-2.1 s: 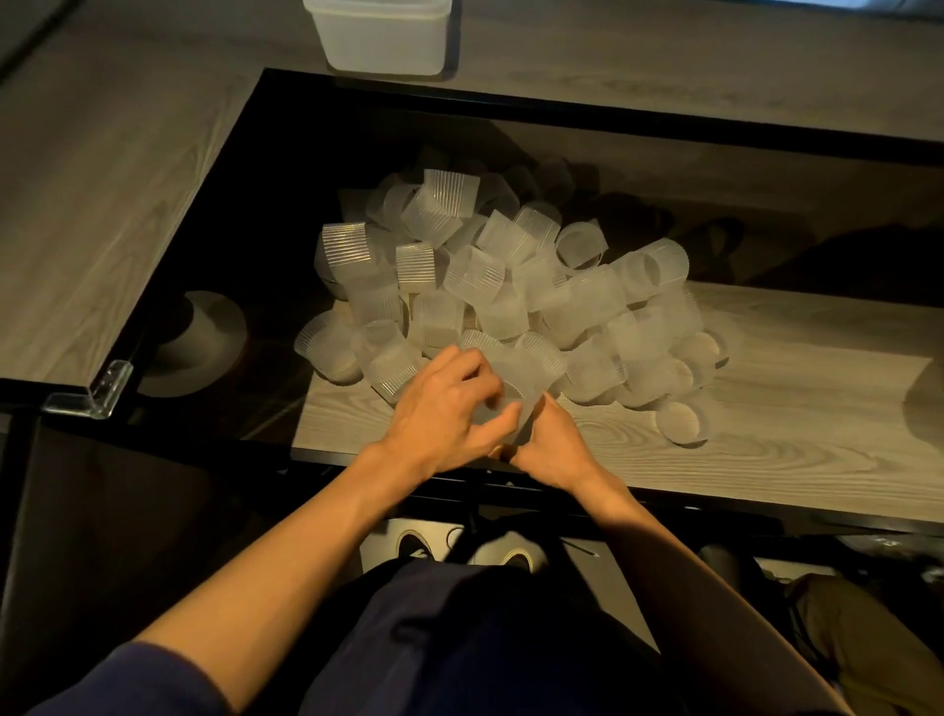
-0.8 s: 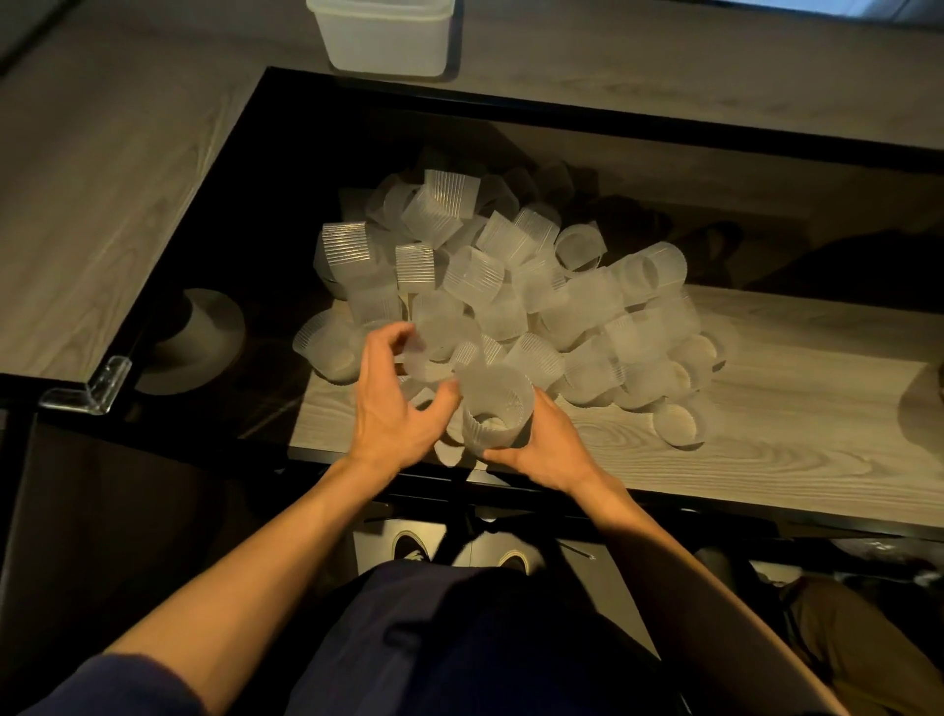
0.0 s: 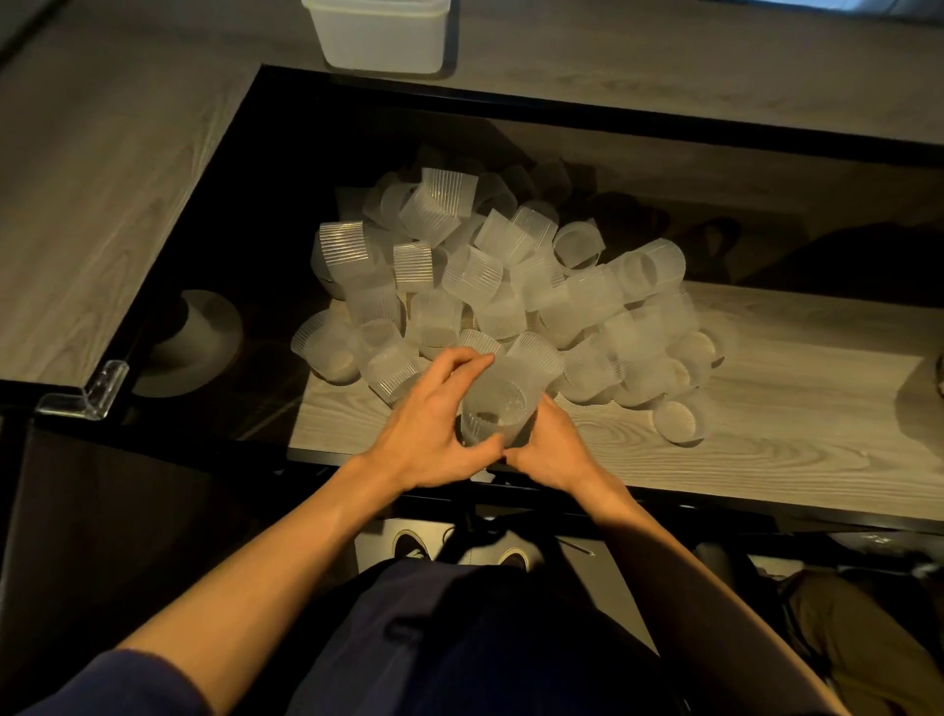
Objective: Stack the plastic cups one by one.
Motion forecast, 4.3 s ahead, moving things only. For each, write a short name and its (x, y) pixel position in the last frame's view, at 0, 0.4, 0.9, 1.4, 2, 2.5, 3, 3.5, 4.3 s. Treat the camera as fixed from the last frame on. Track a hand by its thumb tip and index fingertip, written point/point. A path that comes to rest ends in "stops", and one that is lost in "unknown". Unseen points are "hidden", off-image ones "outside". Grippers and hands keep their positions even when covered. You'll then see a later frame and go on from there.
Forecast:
translucent plastic cup: (378, 344) (385, 349) (391, 329) (461, 311) (392, 379) (501, 386) hidden hidden hidden
translucent plastic cup: (392, 373) (392, 373) (392, 373) (392, 373) (392, 373) (392, 373) (392, 373) (390, 393) (509, 377)
left hand: (503, 428)/(490, 358) (396, 361)/(369, 330) (393, 334)/(392, 336) (457, 306)/(422, 300) (421, 368)/(395, 343) (524, 413)/(520, 332) (509, 359)/(486, 309) (391, 386)/(383, 392) (501, 418)/(506, 333)

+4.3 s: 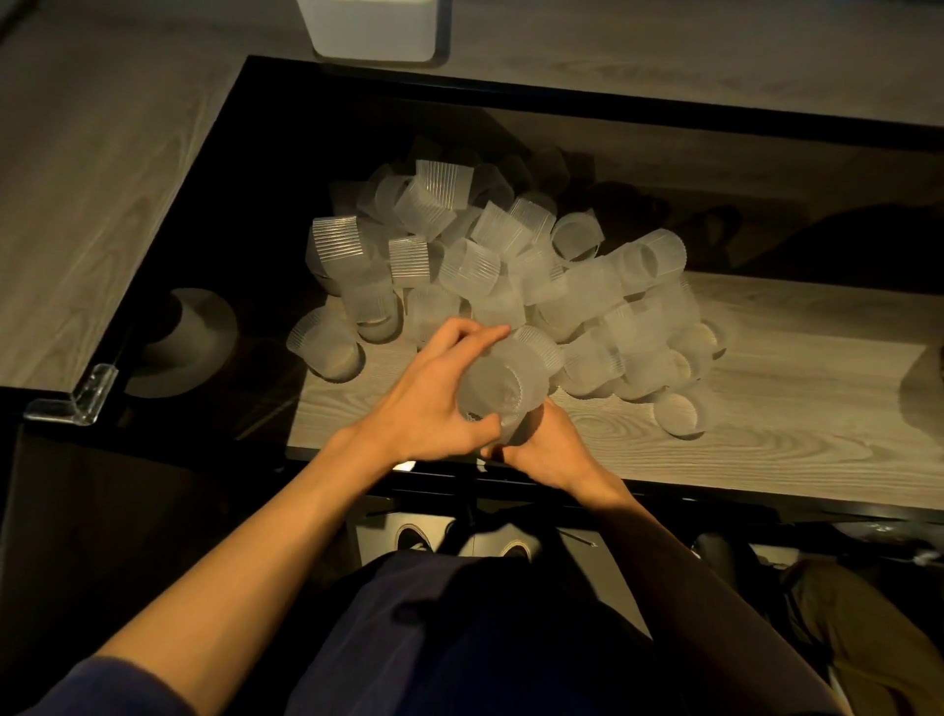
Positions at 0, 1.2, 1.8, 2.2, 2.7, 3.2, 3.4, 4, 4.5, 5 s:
translucent plastic cup: (322, 340) (328, 354) (483, 363) (489, 389) hidden hidden hidden hidden hidden hidden
translucent plastic cup: hidden hidden (350, 379) (350, 379) (353, 387) (443, 328) (491, 368) (492, 384) hidden hidden
left hand: (499, 416)/(503, 328) (338, 358)/(331, 366) (499, 394)/(483, 324) (485, 396)/(485, 349) (369, 408)/(353, 402) (456, 352)/(422, 288) (486, 389)/(466, 318) (493, 416)/(490, 345) (332, 251)/(312, 251) (327, 235)/(331, 238)

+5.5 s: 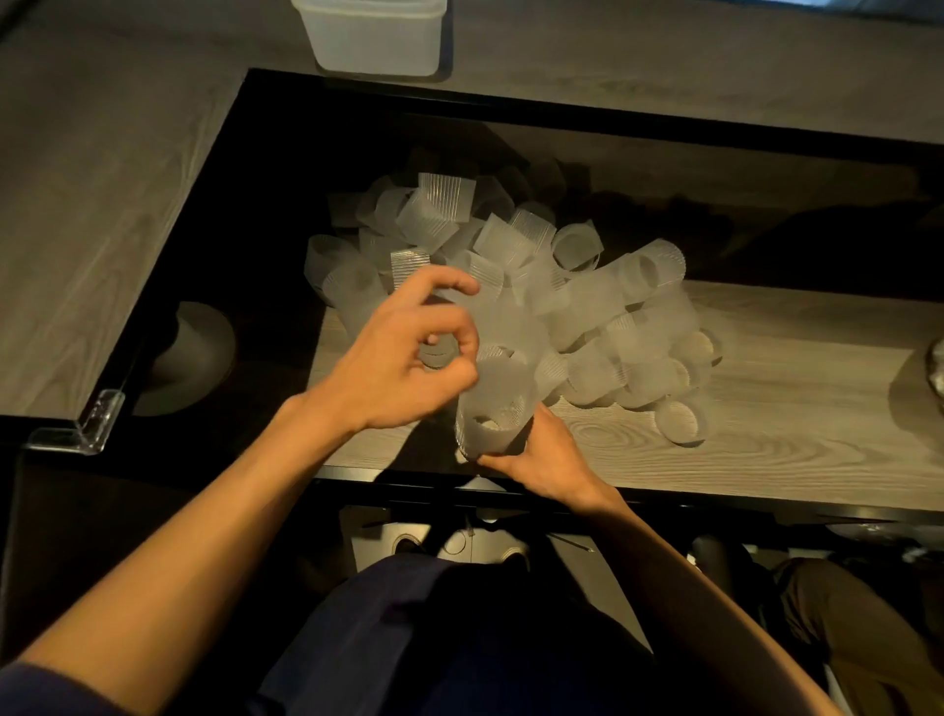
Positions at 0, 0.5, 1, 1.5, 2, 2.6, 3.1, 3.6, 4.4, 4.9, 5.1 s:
translucent plastic cup: (484, 328) (497, 388) hidden hidden hidden hidden hidden hidden hidden hidden hidden
translucent plastic cup: (352, 286) (352, 286) (358, 292) (345, 265) (513, 343) (502, 370) hidden hidden hidden hidden hidden
translucent plastic cup: (366, 317) (366, 317) (366, 317) (366, 317) (366, 317) (366, 317) (366, 317) (369, 315) (498, 378) hidden hidden
translucent plastic cup: hidden hidden hidden hidden hidden hidden hidden (375, 357) (375, 357) (370, 360) (373, 377)
left hand: (471, 358)/(468, 363) (468, 420)/(492, 381) (378, 318)/(346, 270) (355, 287)/(351, 289) (497, 384)/(497, 296) (490, 403)/(508, 322) (428, 324)/(397, 281) (368, 327)/(353, 325) (480, 414)/(497, 337) (391, 397)/(373, 377) (377, 392)/(370, 396)

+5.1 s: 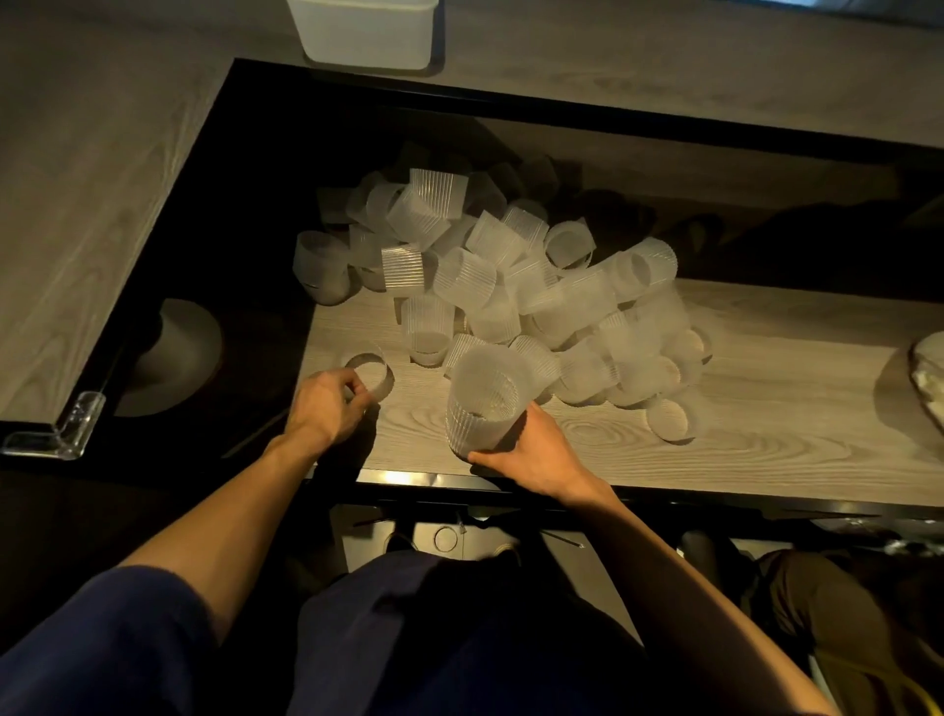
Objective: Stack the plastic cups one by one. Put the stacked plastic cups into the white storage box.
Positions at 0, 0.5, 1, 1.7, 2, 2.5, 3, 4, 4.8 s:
tall stack of translucent plastic cups: (485, 400) (488, 403) (488, 402) (475, 395) (480, 344) (438, 352) (439, 366) (422, 349) outside
translucent plastic cup: (364, 376) (479, 324) (498, 367) hidden hidden hidden hidden hidden hidden
translucent plastic cup: (534, 363) (534, 363) (534, 363) (534, 363) (534, 363) (519, 370) (521, 320) (425, 306) hidden
left hand: (368, 391)/(362, 396) (473, 364)/(464, 283) (475, 393)/(490, 318) (470, 446)/(475, 383) (484, 410)/(470, 328) (456, 412)/(440, 346) (445, 428)/(432, 355) (442, 409)/(425, 339) outside
right hand: (463, 454)/(489, 394) (463, 452)/(484, 394) (465, 454)/(485, 393) (462, 457)/(477, 397) (457, 420)/(470, 357) (523, 372)/(525, 359) (537, 333)/(528, 338) (446, 371)/(472, 274) outside

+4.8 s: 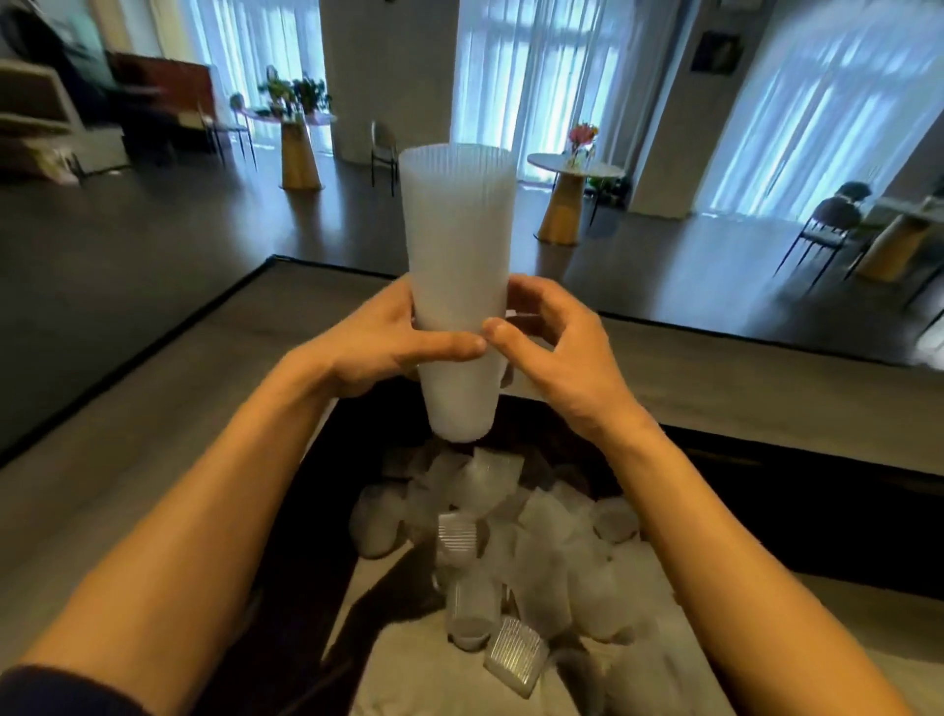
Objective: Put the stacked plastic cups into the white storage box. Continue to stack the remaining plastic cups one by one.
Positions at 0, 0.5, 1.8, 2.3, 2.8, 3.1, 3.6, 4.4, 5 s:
tall stack of translucent plastic cups: (459, 288) (454, 181) (446, 337) stops
translucent plastic cup: (474, 605) (474, 605) (474, 605) (474, 605) (468, 586) (469, 594) (461, 630) (473, 595) (473, 644)
translucent plastic cup: (515, 654) (515, 654) (515, 654) (515, 654) (515, 654) (514, 642) (524, 653) (523, 652) (483, 618)
translucent plastic cup: (575, 681) (575, 681) (575, 681) (575, 681) (578, 673) (568, 701) outside stops
left hand: (482, 350)/(476, 286) (468, 239)/(454, 190) (457, 351)/(457, 346) (477, 558)/(485, 557) (493, 590)/(456, 571) (489, 594)/(451, 584) (476, 642)/(448, 620) (468, 631)/(461, 575) (478, 684)/(476, 599)
right hand: (485, 322)/(496, 277) (472, 224)/(482, 194) (478, 369)/(471, 364) (550, 598)/(549, 617) outside/(537, 693) (537, 687)/(537, 663) (524, 680)/(545, 670) (536, 653)/(543, 647) (494, 628)/(489, 606)

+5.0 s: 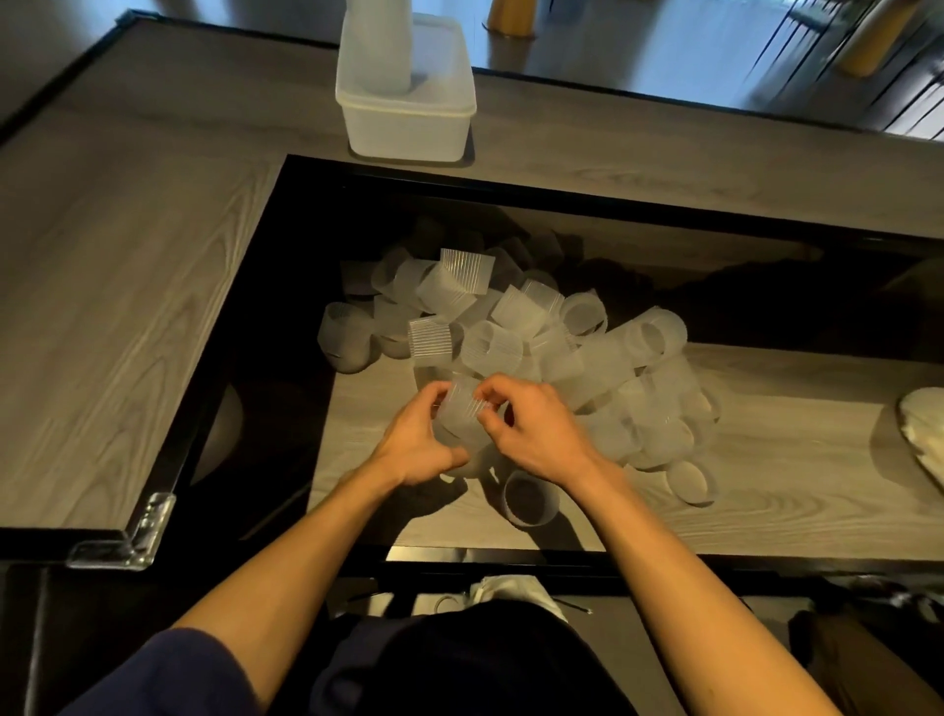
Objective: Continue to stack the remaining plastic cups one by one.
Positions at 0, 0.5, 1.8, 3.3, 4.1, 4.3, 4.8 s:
translucent plastic cup: (457, 435) (459, 473) (469, 479) (493, 467) stops
translucent plastic cup: (466, 409) (463, 460) hidden hidden hidden hidden hidden
translucent plastic cup: hidden (467, 402) (467, 402) (498, 455) hidden hidden hidden
left hand: (467, 457)/(458, 393) (481, 501)/(461, 440) (447, 511)/(457, 443) (486, 481)/(488, 414) (482, 384)/(473, 354) (494, 362)/(484, 342) (486, 365)/(490, 371)
right hand: (479, 409)/(473, 393) (482, 477)/(467, 463) (460, 507)/(464, 433) (483, 499)/(495, 438) (481, 491)/(515, 431) (482, 491)/(514, 432) (480, 492)/(501, 441)

